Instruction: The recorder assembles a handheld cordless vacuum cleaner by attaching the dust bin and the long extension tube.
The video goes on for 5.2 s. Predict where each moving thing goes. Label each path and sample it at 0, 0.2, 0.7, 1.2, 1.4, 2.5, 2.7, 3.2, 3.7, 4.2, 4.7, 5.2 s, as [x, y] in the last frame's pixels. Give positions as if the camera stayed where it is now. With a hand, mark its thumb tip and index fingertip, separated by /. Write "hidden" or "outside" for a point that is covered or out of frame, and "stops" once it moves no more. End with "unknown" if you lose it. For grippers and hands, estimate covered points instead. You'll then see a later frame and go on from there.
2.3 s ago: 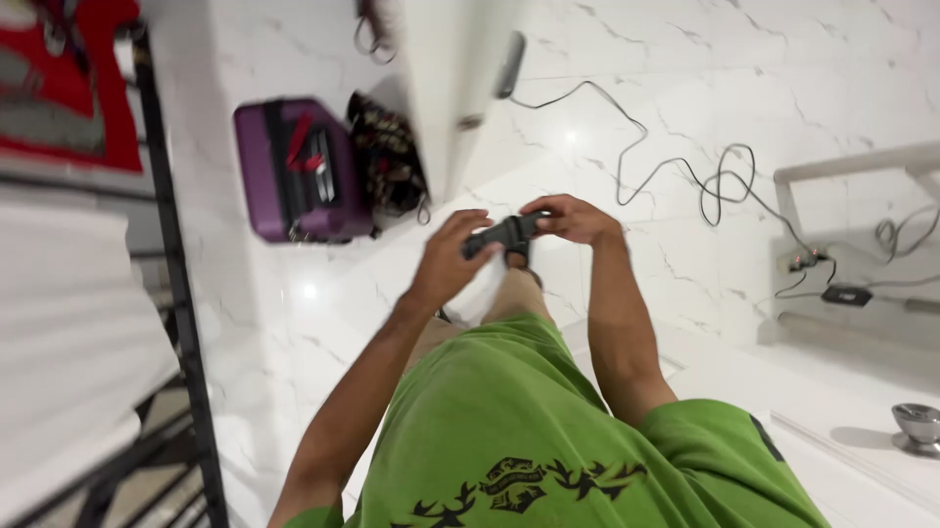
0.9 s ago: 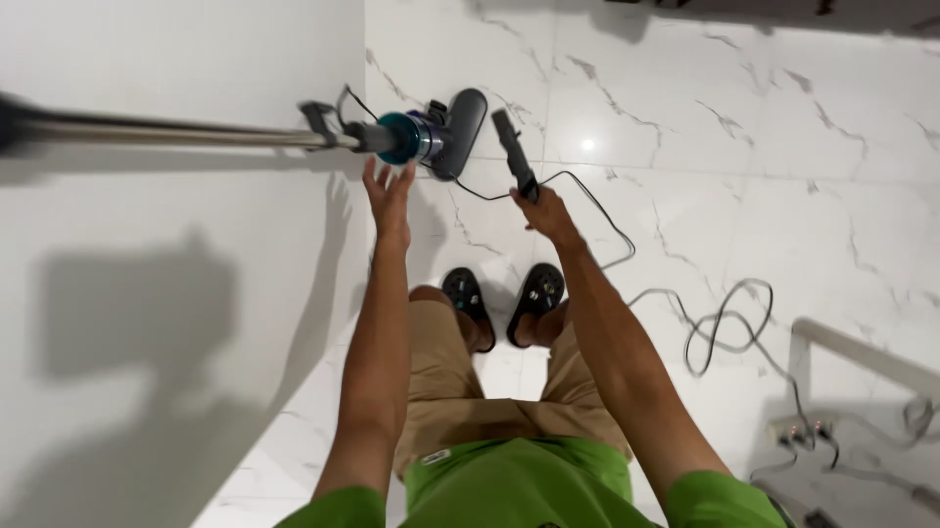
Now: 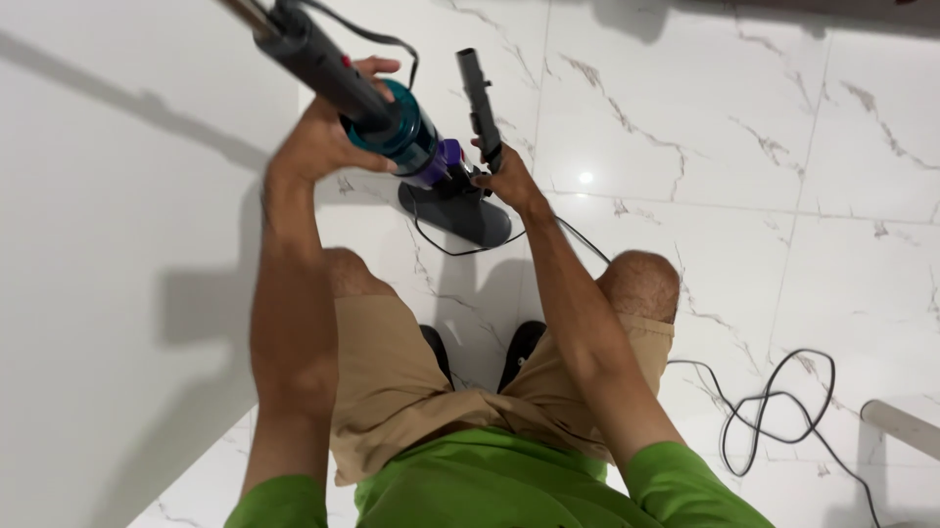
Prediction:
dark gray crevice nozzle: [480, 109] [481, 136] [523, 148] [530, 143] stops
teal and purple vacuum body with metal tube: [385, 122] [388, 135] [355, 137] [356, 148] [363, 146] [318, 92] [343, 107] [332, 114] [354, 138] [438, 99] [523, 67] [383, 102]
dark transparent dust bin: [448, 176] [446, 184] [440, 174] [449, 174] [455, 165] [455, 143] [461, 140] [488, 140] [505, 149] [549, 151] [605, 163] [522, 136]
gray vacuum floor head: [458, 214] [452, 223] [455, 215] [460, 216] [465, 213] [480, 204] [474, 210] [485, 208] [500, 215] [509, 208] [543, 203] [508, 201]
left hand: [391, 172]/[386, 85] [385, 165]/[379, 104] [339, 138]/[325, 111] [333, 158]/[320, 127] [339, 156]/[326, 125] [280, 80]/[236, 34] [321, 90]/[296, 69] [330, 72]/[308, 70] [347, 103]/[330, 104] [461, 72]/[447, 46] [539, 26]/[520, 17] [374, 55]/[354, 59]
right hand: [471, 181]/[474, 144] [467, 201]/[474, 166] [513, 188]/[541, 181] [470, 203]/[479, 158] [465, 190]/[472, 143] [495, 178]/[506, 143] [488, 179]/[503, 149] [494, 184]/[510, 163] [508, 200]/[526, 174] [535, 199]/[560, 180] [581, 210]/[612, 197] [519, 185]/[539, 157]

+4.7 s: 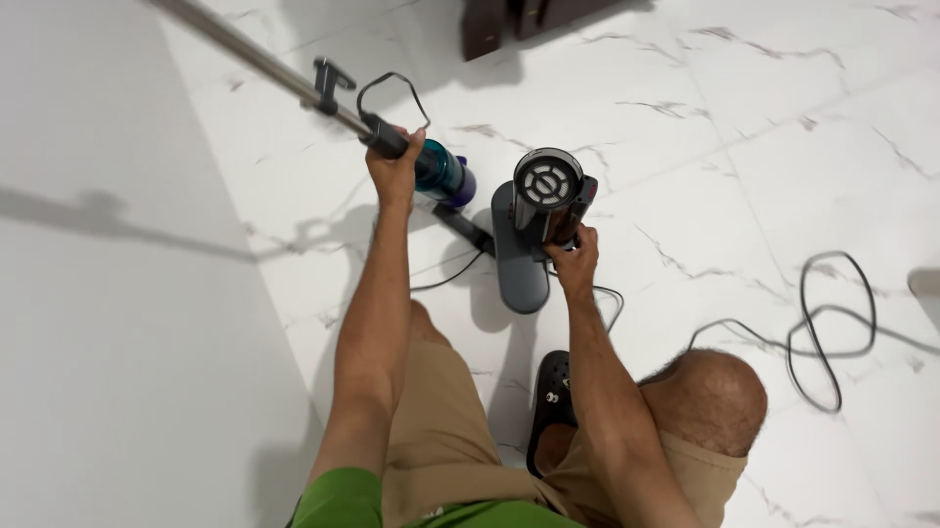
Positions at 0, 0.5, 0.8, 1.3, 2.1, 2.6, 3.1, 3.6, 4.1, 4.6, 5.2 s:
teal and purple vacuum body with metal tube: [432, 166] [339, 245] [320, 262] [323, 256] [321, 244] [341, 232] [340, 234] stops
dark transparent dust bin: [551, 192] [455, 215] [457, 227] [467, 229] [449, 227] [457, 228] [457, 225] [465, 242] [476, 256] [467, 257] [454, 262]
gray vacuum floor head: [519, 249] [428, 296] [444, 307] [452, 315] [437, 321] [453, 311] [461, 302] [514, 280] [492, 225] [501, 207] [536, 258]
left hand: [426, 133]/[409, 133] [310, 217]/[297, 227] [283, 238]/[272, 249] [284, 234]/[267, 241] [283, 213]/[259, 219] [334, 194]/[308, 204] [328, 204]/[294, 206] [504, 256]/[481, 211] [517, 248]/[480, 228] [504, 247]/[465, 232] [506, 275]/[473, 225]
right hand: [544, 246]/[565, 223] [481, 253]/[485, 223] [493, 260]/[503, 230] [506, 263]/[513, 230] [486, 262]/[493, 229] [494, 263]/[503, 233] [494, 262]/[504, 232] [529, 232]/[522, 201] [529, 224]/[508, 200] [513, 224]/[497, 200] [505, 240]/[494, 210]

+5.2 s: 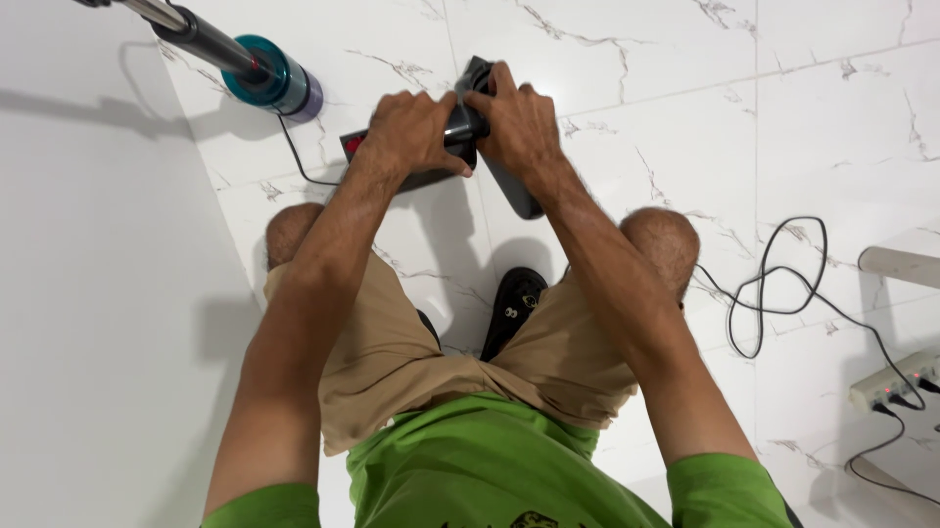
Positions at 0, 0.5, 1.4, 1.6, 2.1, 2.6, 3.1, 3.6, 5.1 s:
dark gray crevice nozzle: [476, 72] [476, 72] [476, 72] [476, 72] [476, 72] [443, 108] [438, 16] [400, 0] [410, 117]
dark transparent dust bin: [411, 154] [403, 179] [386, 153] [384, 131] [368, 139] [365, 123] [365, 124] [385, 122] [361, 153]
gray vacuum floor head: [511, 173] [486, 177] [488, 120] [507, 124] [488, 102] [410, 99] stops
left hand: [469, 183]/[442, 112] [463, 172]/[434, 129] [404, 124]/[361, 103] [380, 120]/[347, 98] [361, 131]/[330, 114] [370, 133]/[327, 105] [387, 136]/[347, 99] [413, 134]/[376, 95] [415, 173]/[393, 125]
right hand: [477, 139]/[470, 97] [464, 164]/[452, 119] [531, 120]/[550, 82] [546, 114]/[576, 90] [550, 113]/[574, 89] [435, 123]/[474, 92] [497, 5]/[476, 10] [449, 33]/[469, 6] [451, 128]/[461, 124]

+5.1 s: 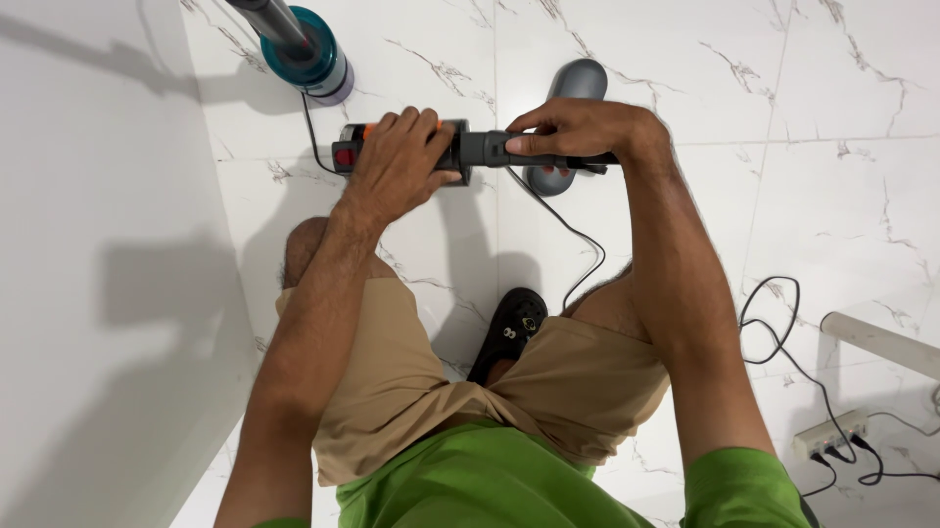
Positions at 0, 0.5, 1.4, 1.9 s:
dark gray crevice nozzle: [532, 151] [528, 157] [563, 158] [539, 87]
dark transparent dust bin: [404, 153] [413, 167] [429, 154] [410, 156]
left hand: [456, 183]/[444, 130] [470, 196]/[454, 145] [418, 147]/[383, 81] [377, 132]/[354, 120]
right hand: [510, 147]/[512, 141] [483, 158]/[491, 163] [530, 133]/[533, 162] [578, 39]/[577, 54]

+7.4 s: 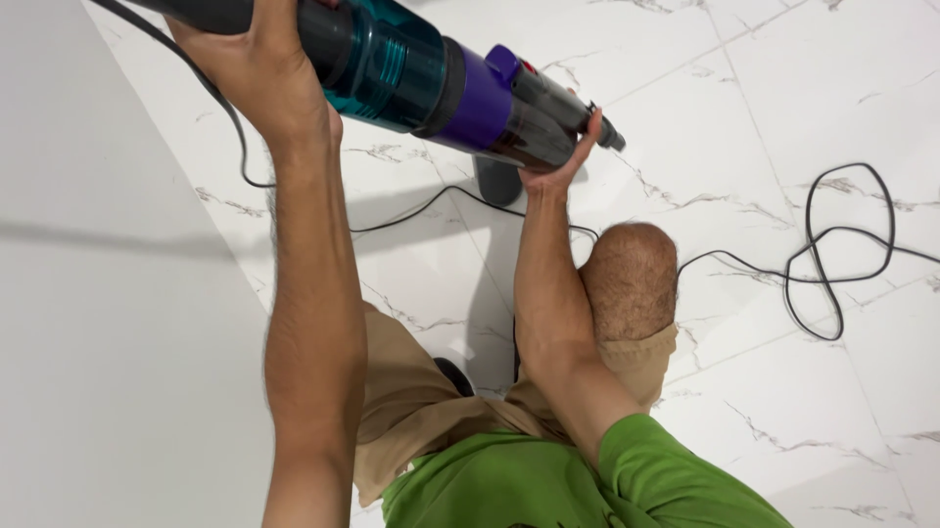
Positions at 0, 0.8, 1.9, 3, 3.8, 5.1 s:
dark gray crevice nozzle: [607, 133] [524, 112] [396, 95] hidden hidden hidden
teal and purple vacuum body with metal tube: [385, 66] [343, 90] [286, 126] outside [470, 61] [515, 150]
dark transparent dust bin: [538, 120] [476, 113] [374, 110] hidden outside [456, 6]
right hand: [601, 120]/[560, 94] [521, 96]/[484, 101] [407, 127]/[412, 123] [170, 224]/[178, 216] [581, 434]/[609, 360] [709, 500]/[695, 476]

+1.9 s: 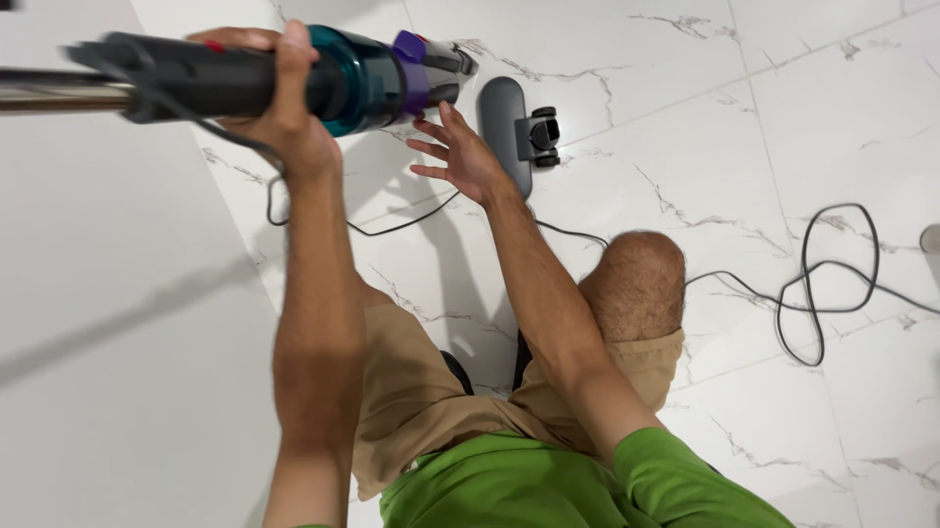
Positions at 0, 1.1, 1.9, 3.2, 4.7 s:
teal and purple vacuum body with metal tube: [345, 79] outside [562, 34] [564, 139] [551, 138]
dark transparent dust bin: [438, 76] hidden outside outside outside
left hand: [291, 36]/[237, 42] [264, 179]/[290, 156] [557, 297]/[532, 297] [563, 203]/[580, 238] [562, 205]/[569, 242]
right hand: [447, 104]/[443, 103] [217, 162]/[225, 156] [637, 417]/[665, 347] [749, 490]/[727, 468] [738, 491]/[681, 469]

